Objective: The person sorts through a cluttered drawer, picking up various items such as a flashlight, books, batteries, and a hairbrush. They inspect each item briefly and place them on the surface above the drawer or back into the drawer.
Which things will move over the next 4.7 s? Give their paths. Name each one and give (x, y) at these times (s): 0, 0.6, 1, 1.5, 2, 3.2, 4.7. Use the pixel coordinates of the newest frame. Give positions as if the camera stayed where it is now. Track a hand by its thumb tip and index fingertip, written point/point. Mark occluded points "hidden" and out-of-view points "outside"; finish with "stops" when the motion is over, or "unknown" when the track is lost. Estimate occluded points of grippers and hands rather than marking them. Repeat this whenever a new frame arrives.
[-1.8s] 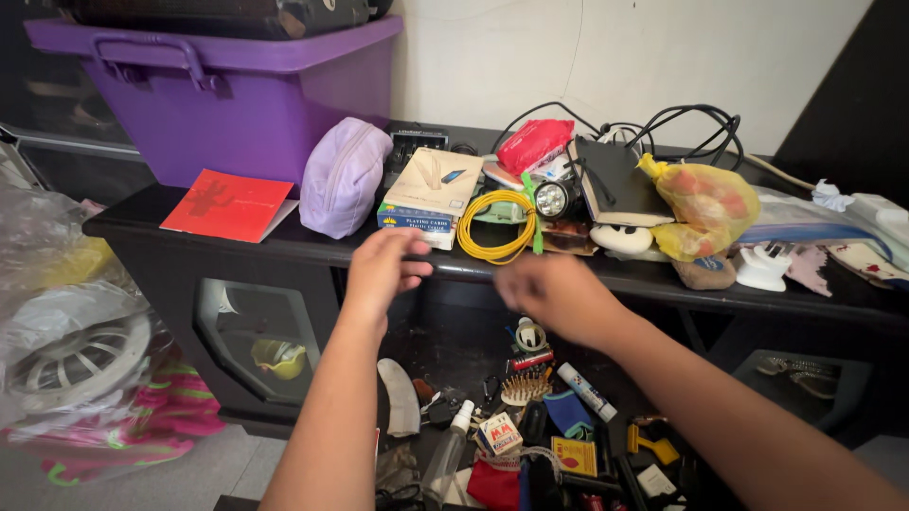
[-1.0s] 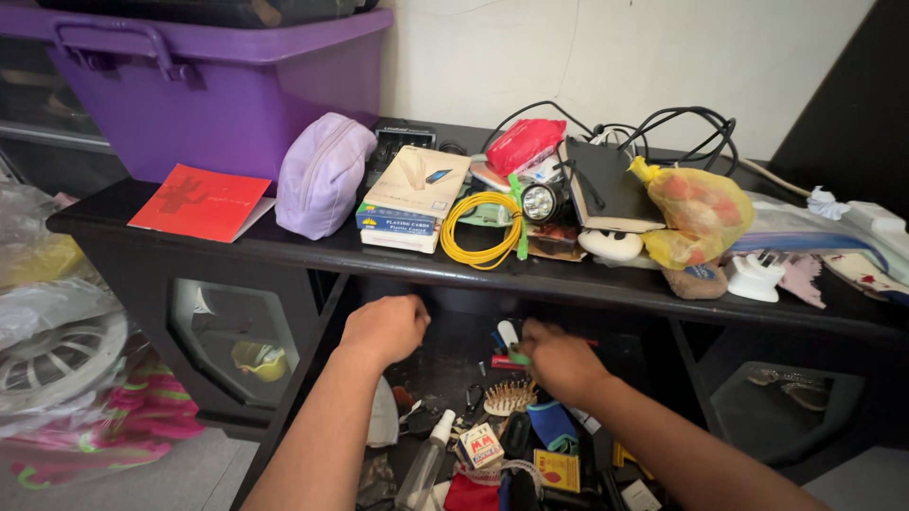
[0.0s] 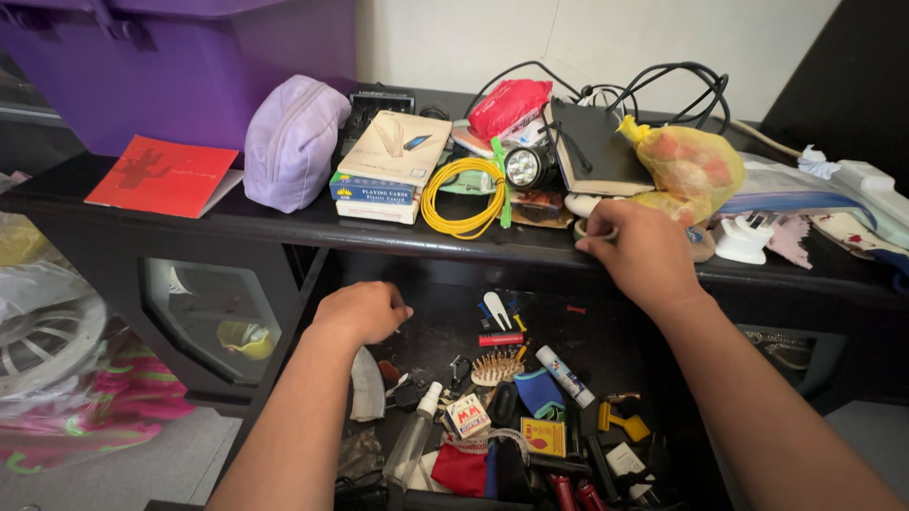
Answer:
clear spray bottle: (413, 431) (413, 431) (413, 431) (410, 438) (447, 345) (507, 284) (871, 197)
small white box with red lettering: (466, 414) (466, 414) (466, 414) (462, 418) (506, 298) (525, 327) (810, 229)
left hand: (408, 315)/(396, 313) (401, 317)/(395, 315) (403, 329)/(383, 342) (432, 431)/(404, 409) (451, 317)/(454, 323) (500, 284)/(506, 261) (489, 302)/(499, 296)
right hand: (582, 247)/(597, 235) (588, 240)/(594, 230) (505, 377)/(493, 348) (480, 449)/(459, 406) (528, 274)/(504, 308) (522, 355)/(510, 322) (764, 238)/(802, 199)

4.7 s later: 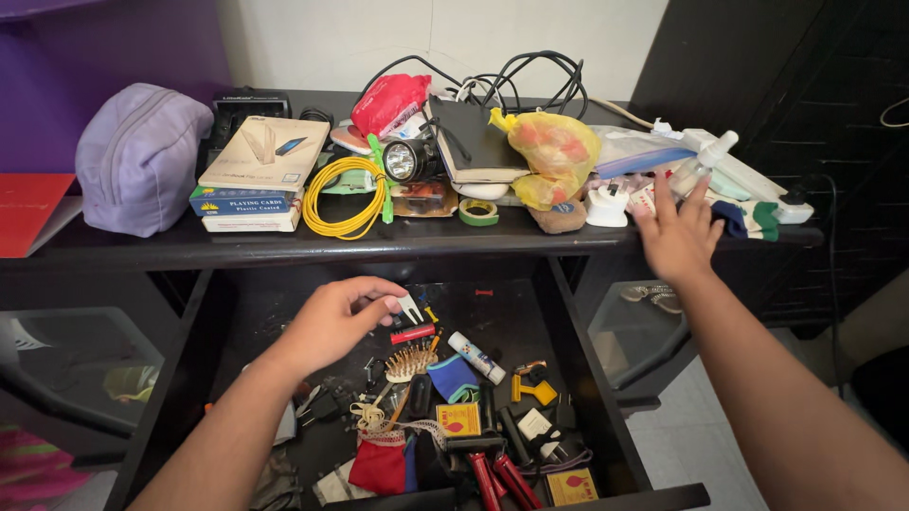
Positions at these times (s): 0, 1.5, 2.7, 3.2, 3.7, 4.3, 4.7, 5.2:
clear spray bottle: (702, 166) (686, 191) (675, 206) stops
wooden hairbrush: (409, 363) (409, 363) (406, 325) (744, 122) hidden hidden hidden hidden
curved brown and silver packet: (286, 423) (286, 423) (286, 423) (286, 423) (286, 423) (286, 423) (269, 419) (337, 320)
left hand: (392, 303)/(403, 295) (342, 308)/(345, 304) (398, 332)/(405, 327) (347, 326)/(347, 304) (303, 313)/(309, 306) (247, 315)/(247, 319) (251, 322)/(251, 325) (321, 396)/(307, 383)
right hand: (634, 209)/(659, 173) (687, 207)/(697, 192) (416, 342)/(419, 311) (738, 119)/(767, 116) (667, 189)/(677, 181) (332, 382)/(304, 383) (304, 398)/(280, 398) (358, 345)/(354, 326)

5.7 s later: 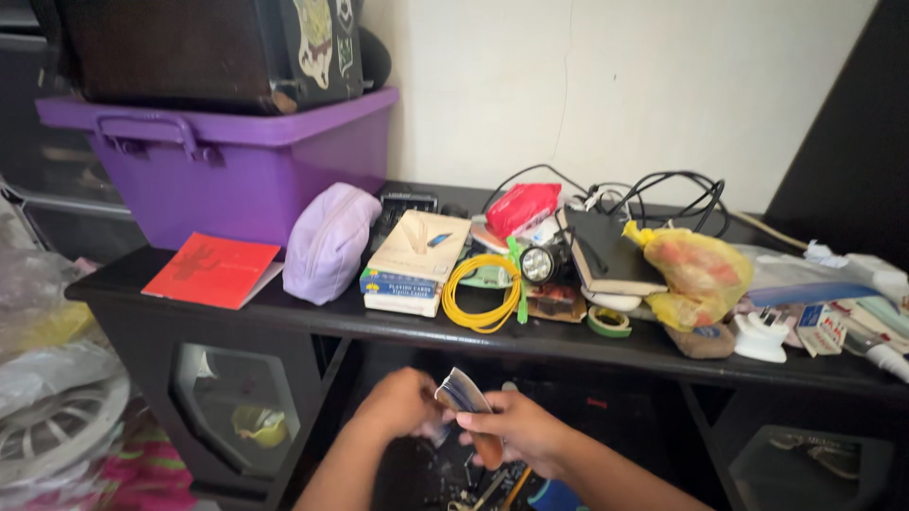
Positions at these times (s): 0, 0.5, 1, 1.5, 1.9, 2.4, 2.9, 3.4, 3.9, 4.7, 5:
curved brown and silver packet: (470, 407) (478, 324) (480, 220) (503, 223) (522, 226) stops
red Santa cards: outside outside outside outside outside outside (490, 362) (530, 357) (524, 353) (543, 383) (547, 408)
left hand: (444, 418)/(437, 410) (445, 332)/(437, 363) (404, 429)/(407, 433) (398, 404)/(406, 403) (385, 395)/(402, 368) (403, 387)/(407, 368) (435, 327)/(445, 367) (480, 383)/(483, 384) (473, 380)/(484, 375) (476, 370)/(485, 372) (505, 406)/(511, 410)
right hand: (461, 417)/(452, 419) (483, 339)/(463, 327) (478, 239)/(496, 209) (495, 215)/(503, 196) (385, 508)/(383, 488) outside (513, 363)/(516, 370) (566, 352)/(574, 361) (572, 357)/(564, 351) (581, 357)/(571, 346) (550, 372)/(542, 341)

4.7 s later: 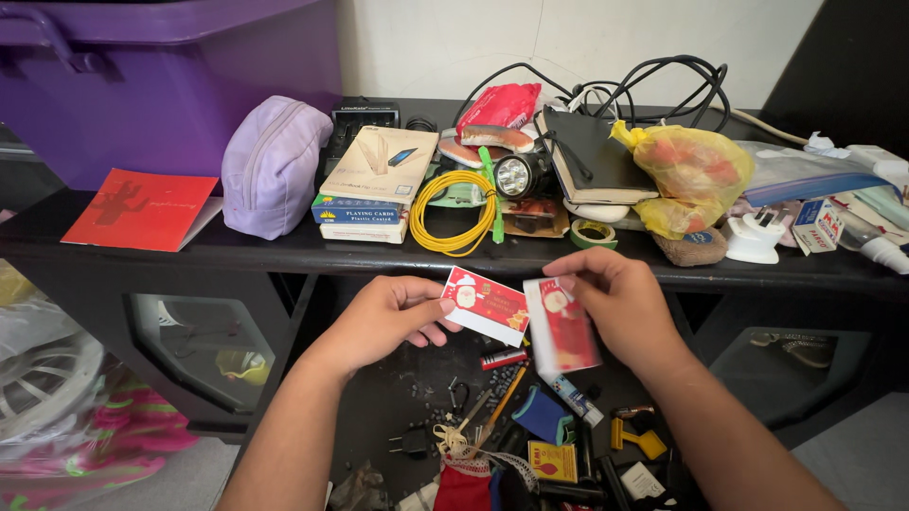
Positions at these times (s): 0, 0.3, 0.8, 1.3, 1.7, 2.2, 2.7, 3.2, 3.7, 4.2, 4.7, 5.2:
red Santa cards: (518, 314) (522, 340) (515, 293) (508, 283) (513, 288) (784, 177) (844, 278) outside hidden hidden hidden outside
red pouch with ribbon: (462, 490) (462, 490) (462, 490) (462, 490) (462, 490) (462, 490) (462, 490) (462, 490) (462, 490) (459, 498) (460, 333) (451, 290)
left hand: (447, 304)/(457, 306) (478, 341)/(486, 343) (472, 307)/(476, 307) (464, 298)/(472, 297) (462, 304)/(480, 301) (469, 321)/(473, 310) (467, 317)/(472, 311) (464, 331)/(455, 331) (414, 338)/(420, 337) (424, 345)/(446, 325) (464, 333)/(459, 342) (433, 278)/(449, 289)
right hand: (561, 283)/(550, 272) (527, 302)/(518, 269) (559, 273)/(540, 266) (549, 287)/(539, 245) (540, 295)/(532, 263) (819, 214)/(843, 183) (875, 292)/(888, 281) outside (795, 200)/(824, 182) (464, 474)/(464, 460) (495, 329)/(502, 326) (512, 314)/(503, 300)

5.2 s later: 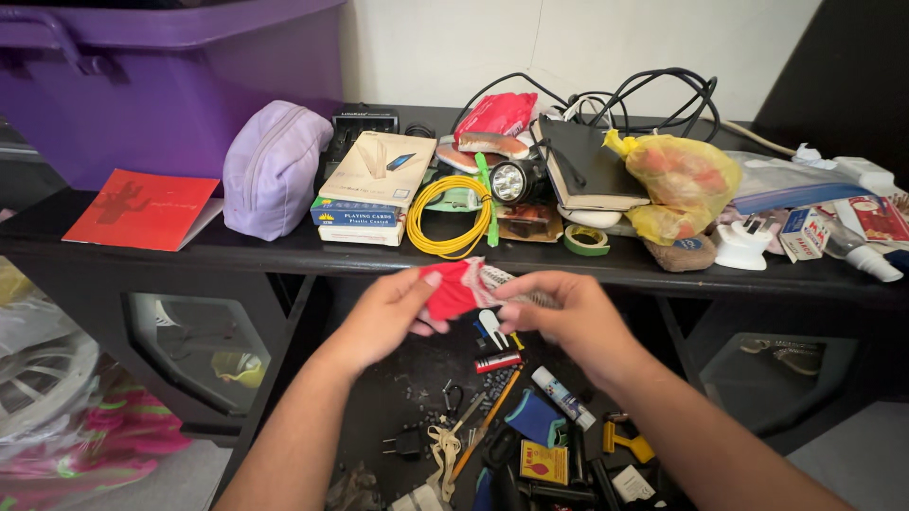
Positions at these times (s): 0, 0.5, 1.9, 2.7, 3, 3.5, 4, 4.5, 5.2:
red pouch with ribbon: (452, 290) (469, 292) hidden hidden hidden hidden (908, 180) stops
black USB cable: outside outside outside (407, 412) (426, 371) (517, 345) (565, 392) (575, 445) (553, 463)
small orange battery pack: hidden hidden (329, 490) (336, 463) (445, 360) (502, 366) (552, 376) (584, 413) (589, 401)
small clear zip bag: (354, 490) (354, 490) (354, 490) (354, 490) (354, 490) (375, 493) (438, 413) (508, 375) (511, 365)
left hand: (434, 279)/(449, 290) (446, 287)/(454, 302) (416, 320)/(412, 331) (393, 319)/(400, 311) (396, 330)/(408, 328) (363, 467)/(352, 447) (415, 397)/(411, 388) (489, 371)/(495, 342) (484, 361)/(501, 301)
right hand: (510, 315)/(501, 301) (513, 313)/(511, 261) (718, 222)/(704, 204) (391, 486)/(353, 488) (449, 358)/(444, 340) (524, 338)/(508, 325) (565, 373)/(547, 355) (567, 414)/(550, 394) (585, 396)/(563, 381)

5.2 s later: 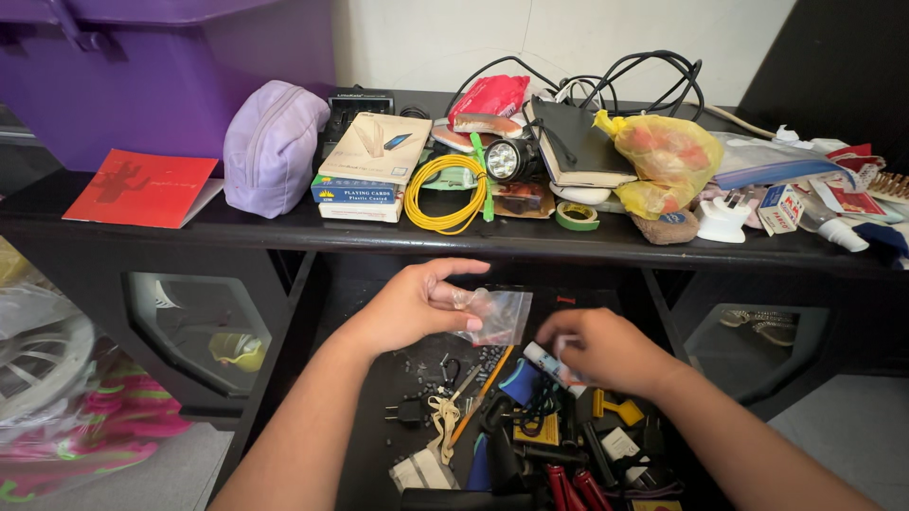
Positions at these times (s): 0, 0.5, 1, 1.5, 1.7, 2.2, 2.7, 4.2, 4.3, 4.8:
small orange battery pack: (568, 362) (556, 331) (879, 182) hidden hidden hidden hidden hidden hidden hidden
small clear zip bag: (493, 315) (498, 307) (477, 294) (467, 301) (467, 310) (450, 319) (461, 311) hidden hidden hidden
blue fabric sleeve with teal trim: (523, 382) (523, 382) (523, 382) (523, 382) (523, 382) (525, 382) (510, 316) (452, 184) stops
white glue stick: (547, 362) (547, 362) (547, 362) (547, 362) (547, 362) (547, 362) (547, 362) (547, 362) (547, 362) (522, 342)
left hand: (471, 324)/(487, 271) (467, 306)/(474, 306) (449, 299)/(452, 298) (448, 305)/(447, 286) (450, 307)/(448, 298) (427, 314)/(430, 292) (452, 278)/(469, 316) (407, 225)/(423, 236) (419, 237)/(424, 233) (449, 282)/(432, 290)
right hand: (565, 358)/(545, 346) (573, 329)/(561, 315) outside (887, 201)/(890, 199) (645, 289)/(639, 285) (533, 374)/(524, 363) (522, 308)/(525, 293) (464, 163)/(472, 132) (475, 192)/(493, 184) (531, 360)/(514, 326)

